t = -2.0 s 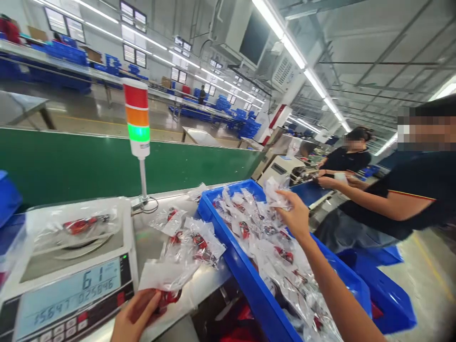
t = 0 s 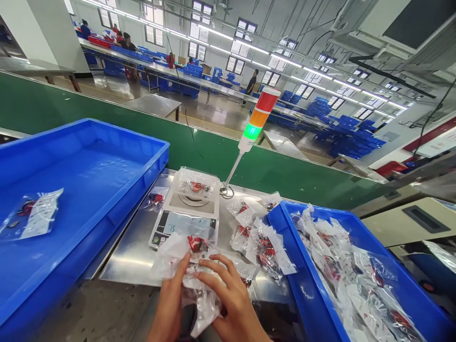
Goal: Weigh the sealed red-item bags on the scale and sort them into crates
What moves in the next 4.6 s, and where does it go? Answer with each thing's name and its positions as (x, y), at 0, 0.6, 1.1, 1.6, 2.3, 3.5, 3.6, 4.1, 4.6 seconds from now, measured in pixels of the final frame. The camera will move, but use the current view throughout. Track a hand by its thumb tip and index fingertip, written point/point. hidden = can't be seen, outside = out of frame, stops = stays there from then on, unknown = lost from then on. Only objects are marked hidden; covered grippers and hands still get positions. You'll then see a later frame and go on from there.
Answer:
sealed bag of red parts: (196, 186) (196, 186) (196, 186) (196, 186) (196, 186) (196, 186) (196, 186) (198, 181) (151, 169)
sealed bag of red parts: hidden (240, 238) (239, 231) (262, 262) (240, 265) (242, 256) (240, 256) (242, 202) (191, 188)
sealed bag of red parts: (182, 255) (132, 250) (185, 251) (196, 258) (131, 248) (123, 226) stops
sealed bag of red parts: (204, 302) (146, 287) (189, 293) (206, 285) hidden hidden hidden (104, 255) (104, 255)
left hand: (193, 256)/(191, 250) (151, 257)/(148, 250) (191, 255)/(188, 248) (191, 259)/(188, 253) (137, 231)/(119, 224) unknown
right hand: (212, 301)/(195, 276) (235, 235)/(242, 219) (243, 233)/(244, 221) (266, 251)/(262, 255) (249, 255)/(248, 255) (256, 253)/(256, 254) (255, 252)/(255, 253) (255, 203)/(251, 205) (208, 179)/(206, 168)

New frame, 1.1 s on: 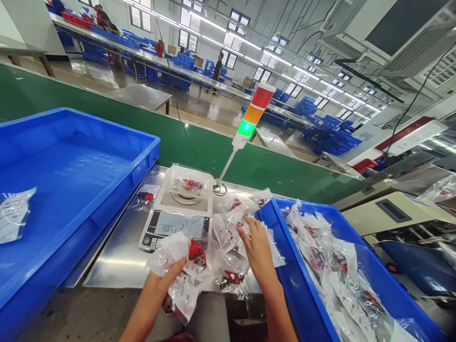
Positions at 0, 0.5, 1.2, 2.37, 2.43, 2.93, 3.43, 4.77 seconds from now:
sealed bag of red parts: (190, 184) (190, 184) (190, 184) (190, 184) (190, 184) (190, 178) (139, 167) hidden
sealed bag of red parts: (232, 228) (255, 257) (234, 262) (235, 253) (233, 252) (236, 200) (183, 187) (186, 180)
sealed bag of red parts: (178, 255) (190, 261) (117, 255) (107, 232) stops
sealed bag of red parts: (183, 295) (199, 285) hidden hidden hidden (84, 262) stops
left hand: (184, 255)/(181, 248) (184, 259)/(180, 253) (124, 233)/(103, 226) unknown
right hand: (236, 230)/(237, 217) (259, 247)/(255, 251) (243, 252)/(241, 252) (249, 249)/(248, 249) (248, 248)/(247, 249) (249, 200)/(244, 203) (202, 177)/(199, 165) (191, 175)/(186, 178)

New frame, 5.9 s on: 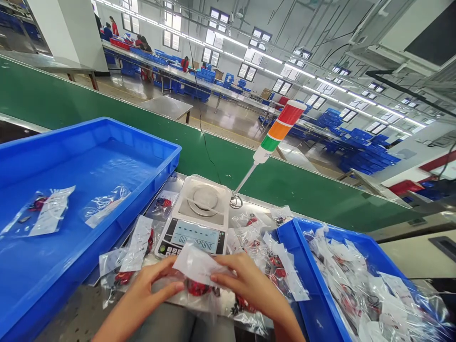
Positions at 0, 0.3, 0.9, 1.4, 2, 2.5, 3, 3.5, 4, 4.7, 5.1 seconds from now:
sealed bag of red parts: (197, 271) (216, 185) (211, 191) (211, 191) (211, 191) (198, 159) (125, 180) stops
sealed bag of red parts: (136, 247) (136, 247) (136, 247) (136, 247) (142, 240) (142, 204) (217, 190) (217, 190) (217, 190) (220, 182) (125, 152)
sealed bag of red parts: (112, 269) (112, 269) (112, 269) (112, 269) (112, 269) (112, 269) (112, 269) (125, 259) (152, 255) (281, 204) (211, 188)
left hand: (181, 276)/(184, 264) (164, 242)/(164, 237) (151, 239)/(153, 240) (145, 266)/(145, 246) (139, 240)/(134, 233) (129, 214)/(127, 209) (214, 174)/(219, 173) (147, 258)/(144, 244) (161, 264)/(169, 258) (235, 164)/(231, 162) (124, 114)/(113, 112)
right hand: (211, 272)/(217, 285) (233, 191)/(225, 188) (235, 202)/(235, 211) (239, 204)/(236, 209) (224, 184)/(224, 182) (208, 153)/(207, 154) (247, 158)/(242, 156) (238, 185)/(232, 186) (183, 261)/(179, 236) (279, 206)/(280, 214) (237, 184)/(237, 181)

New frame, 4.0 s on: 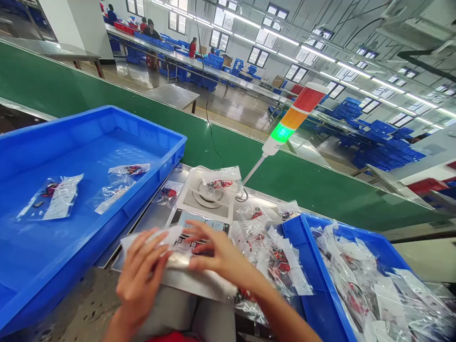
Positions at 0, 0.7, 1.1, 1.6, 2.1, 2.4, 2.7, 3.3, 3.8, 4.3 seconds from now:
sealed bag of red parts: (169, 192) (169, 192) (169, 192) (173, 190) (213, 178) (166, 184) (159, 208) (157, 209) (150, 207) (214, 186)
sealed bag of red parts: (221, 182) (226, 174) (128, 140) (87, 192) stops
sealed bag of red parts: (155, 244) (290, 199) (216, 180) (216, 180) (216, 180) (216, 180) (216, 180) (183, 153) (207, 150) (285, 153)
left hand: (164, 253)/(172, 248) (242, 155)/(237, 153) (125, 98)/(114, 96) (171, 197)/(176, 187) (200, 185)/(207, 167) (160, 193)/(164, 178) (152, 218)/(161, 207) (142, 230)/(154, 213) (138, 222)/(146, 210) (194, 189)/(203, 181)
right hand: (186, 252)/(182, 227) (288, 201)/(289, 209) (243, 176)/(244, 173) (258, 194)/(257, 190) (233, 193)/(223, 180) (256, 195)/(251, 191) (236, 179)/(240, 175) (208, 146)/(213, 148) (231, 147)/(236, 149) (310, 157)/(318, 163)

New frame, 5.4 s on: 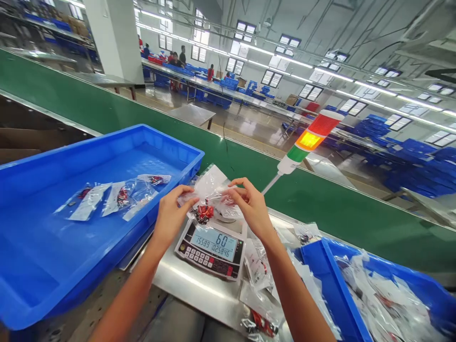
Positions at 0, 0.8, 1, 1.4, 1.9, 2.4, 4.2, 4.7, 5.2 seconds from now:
sealed bag of red parts: hidden (230, 201) (226, 202) (227, 200) (309, 208) (276, 242) hidden hidden (174, 229)
sealed bag of red parts: (155, 180) (157, 148) (183, 146) (220, 171) (226, 200) stops
sealed bag of red parts: (210, 196) (174, 198) stops
left hand: (196, 196)/(194, 194) (165, 144)/(161, 145) (187, 143)/(185, 139) (230, 168)/(225, 166) (245, 199)/(239, 175) (259, 212)/(255, 195) unknown
right hand: (226, 190)/(228, 190) (187, 206)/(185, 200) (233, 189)/(229, 190) (240, 198)/(239, 202) (324, 204)/(320, 209) (294, 216)/(298, 224) (242, 305)/(230, 279) outside/(310, 333) outside/(312, 339)

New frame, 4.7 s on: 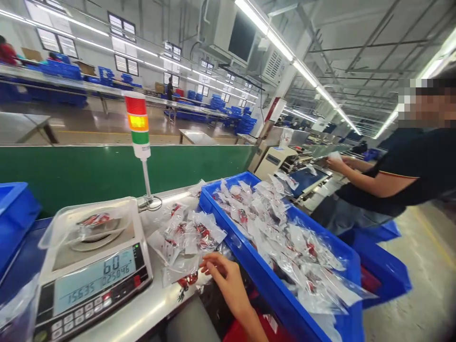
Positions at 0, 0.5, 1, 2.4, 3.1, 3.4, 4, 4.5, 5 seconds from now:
right hand: (205, 261)/(200, 262) (211, 264)/(208, 262) (178, 262)/(177, 261) (113, 215)/(104, 212) (174, 244)/(176, 240) (187, 237)/(189, 234) (214, 242)/(214, 238) (212, 244)/(213, 239) (169, 235)/(169, 234)

